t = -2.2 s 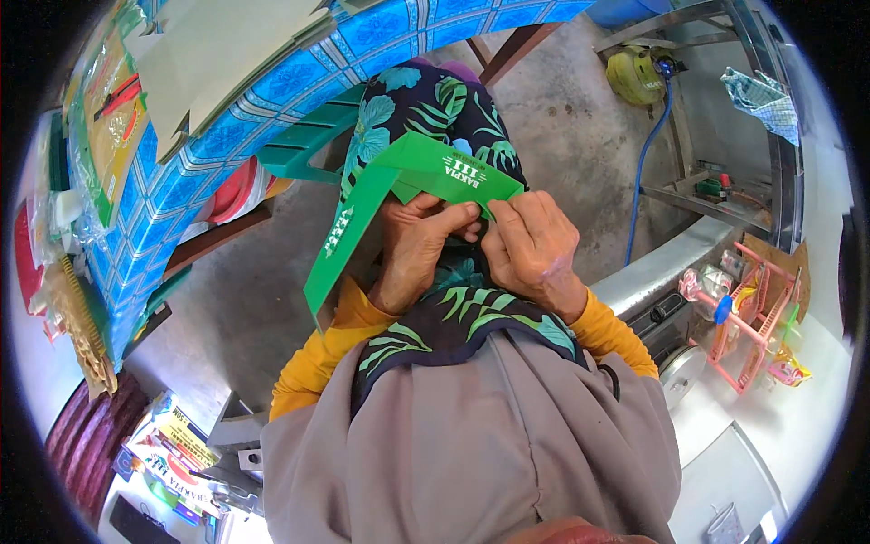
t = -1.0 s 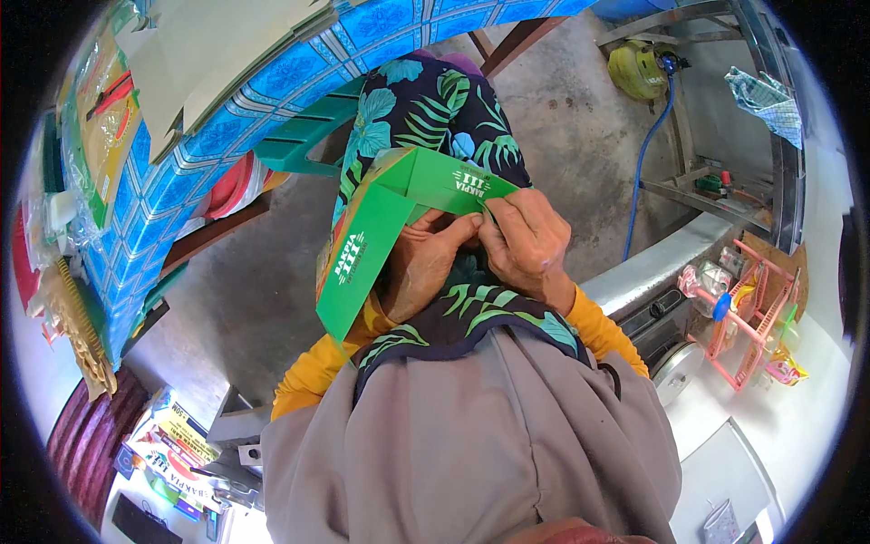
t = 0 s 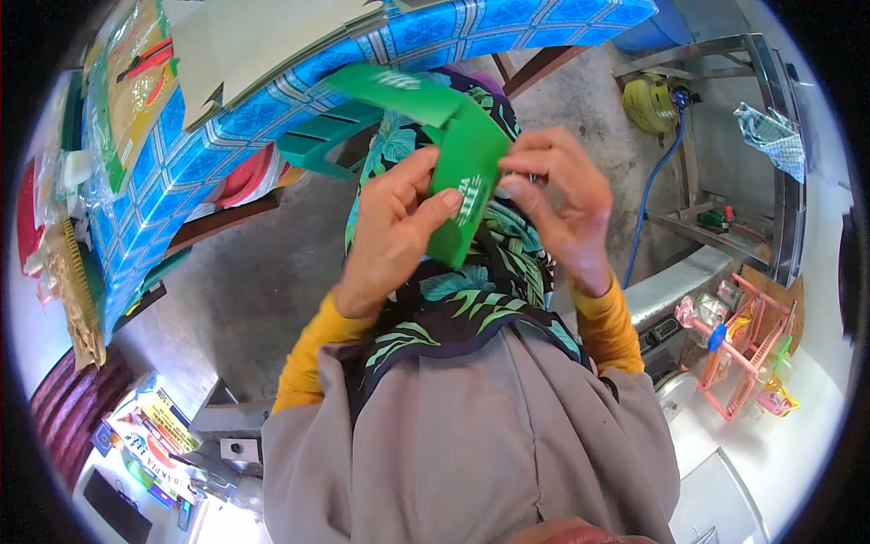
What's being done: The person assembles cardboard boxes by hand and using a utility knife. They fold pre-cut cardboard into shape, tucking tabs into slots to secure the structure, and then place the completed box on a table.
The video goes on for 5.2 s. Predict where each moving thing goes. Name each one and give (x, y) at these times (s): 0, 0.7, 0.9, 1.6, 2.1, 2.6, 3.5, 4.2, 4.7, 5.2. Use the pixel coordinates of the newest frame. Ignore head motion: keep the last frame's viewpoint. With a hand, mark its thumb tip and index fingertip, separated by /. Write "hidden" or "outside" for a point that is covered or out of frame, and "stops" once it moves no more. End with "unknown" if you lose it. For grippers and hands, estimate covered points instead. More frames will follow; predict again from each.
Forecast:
green and yellow cardboard box: (451, 147) (504, 199) (504, 190) (509, 185) (512, 196) (512, 200) (511, 199) (524, 171) (471, 178) (466, 185)
left hand: (457, 191)/(466, 165) (484, 220)/(508, 205) (491, 200)/(497, 192) (500, 192)/(507, 186) (503, 203)/(510, 193) (507, 203)/(520, 195) (503, 214)/(509, 207) (520, 160)/(524, 164) (493, 158)/(486, 167) (493, 168)/(490, 175)
right hand: (496, 192)/(508, 174) (524, 158)/(472, 128) (547, 156)/(534, 136) (546, 177)/(530, 161) (540, 201)/(515, 170) (530, 210)/(502, 176) (546, 198)/(523, 165) (579, 108)/(574, 72) (558, 125)/(555, 99) (544, 161)/(538, 142)

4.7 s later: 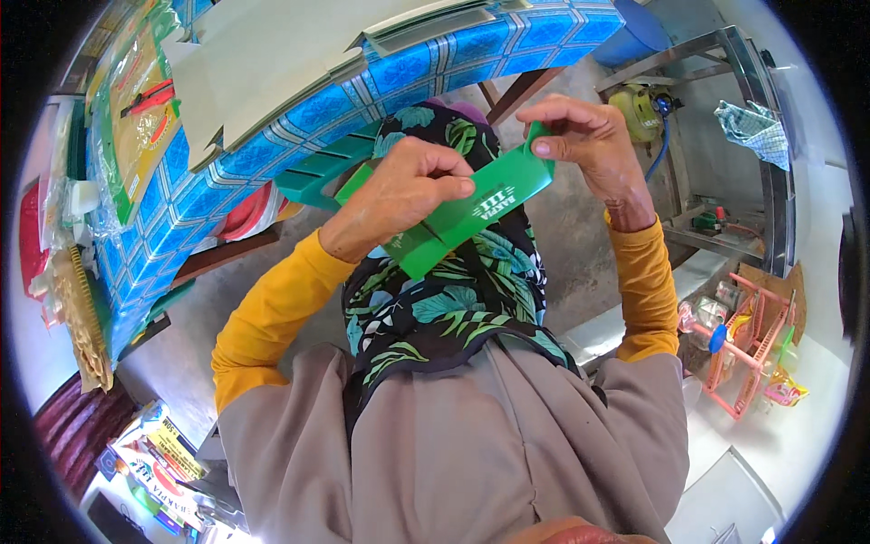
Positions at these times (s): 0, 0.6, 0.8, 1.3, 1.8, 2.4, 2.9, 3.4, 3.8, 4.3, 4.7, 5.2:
green and yellow cardboard box: (455, 207) (453, 213) (449, 213) (440, 222) (439, 221) (439, 218) (449, 189) (439, 223) (415, 227) (415, 227) (406, 208) (412, 206)
left hand: (475, 187)/(470, 195) (477, 196)/(476, 202) (481, 201)/(478, 208) (482, 214)/(494, 207) (483, 213)/(497, 201) (460, 267)/(462, 253) (444, 290)/(463, 282) (425, 296)/(441, 286) (387, 304)/(388, 286) (371, 288)/(360, 270) (367, 263)/(341, 242) (380, 199)/(351, 171)
right hand: (534, 150)/(529, 126) (524, 186)/(516, 168) (519, 197)/(510, 181) (508, 220)/(495, 211) (502, 215)/(490, 195) (495, 227)/(486, 231) (471, 281)/(479, 279) (508, 157)/(492, 134) (474, 223)/(447, 173) (468, 235)/(445, 185) (449, 223)/(459, 182) (443, 201)/(439, 152)

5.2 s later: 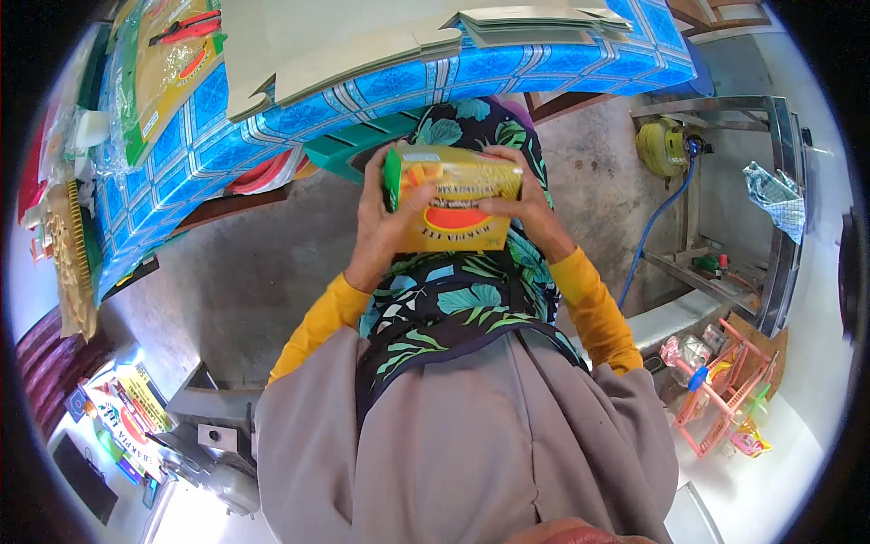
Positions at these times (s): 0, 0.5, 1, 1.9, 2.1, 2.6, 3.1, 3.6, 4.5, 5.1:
green and yellow cardboard box: (453, 200) (470, 235) (602, 115) outside outside hidden hidden hidden hidden hidden
green and yellow cardboard box: (353, 30) (353, 30) (353, 30) outside outside outside (545, 215) (476, 230) (516, 272) (480, 241)
left hand: (427, 189)/(396, 150) (430, 204)/(425, 182) (440, 168)/(432, 105) (523, 32)/(509, 20) (522, 17)/(507, 11) (574, 47)/(609, 26) (559, 268)/(559, 255) (492, 150)/(500, 169) (585, 286)/(587, 284) (544, 256)/(545, 241)
right hand: (487, 204)/(489, 152) (512, 203)/(508, 198) (659, 154)/(667, 109) (665, 6)/outside (674, 48)/(664, 37) (719, 81)/(672, 31) (621, 172)/(616, 141) (575, 218)/(568, 216) (655, 241)/(660, 229) (568, 269)/(573, 263)

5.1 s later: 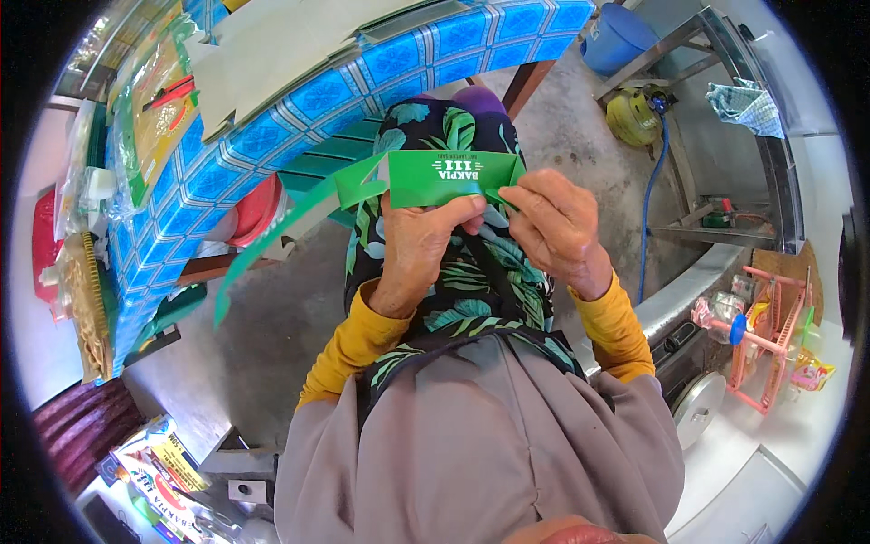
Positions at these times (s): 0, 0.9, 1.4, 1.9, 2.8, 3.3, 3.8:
green and yellow cardboard box: (394, 184) (344, 176) (340, 166) (341, 191) (299, 202) (303, 192) (356, 158)
red utility knife: (170, 95) (170, 95) (170, 95) (170, 95) hidden hidden (481, 138)
left hand: (482, 198)/(478, 183) (438, 175)/(442, 172) (436, 165)/(438, 158) (423, 172)/(429, 175) (345, 187)/(342, 181) (335, 184)/(338, 176) (390, 164)/(401, 163)
right hand: (518, 209)/(512, 194) (465, 185)/(458, 163) (460, 167)/(453, 146) (440, 168)/(430, 148) (178, 114)/(164, 101) (184, 32)/(182, 43) (512, 150)/(491, 110)

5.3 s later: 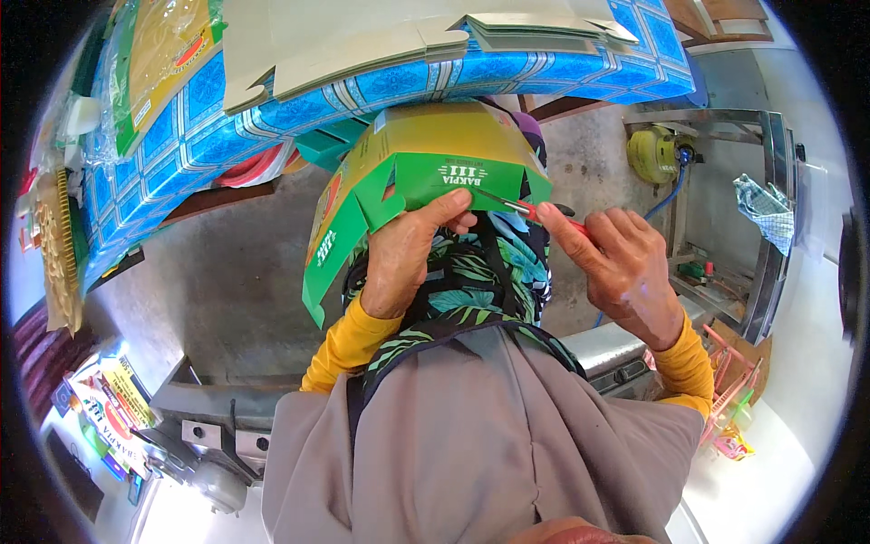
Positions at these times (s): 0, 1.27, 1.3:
right hand: (585, 251)/(545, 204) (566, 241)/(534, 195) (565, 242)/(533, 196)

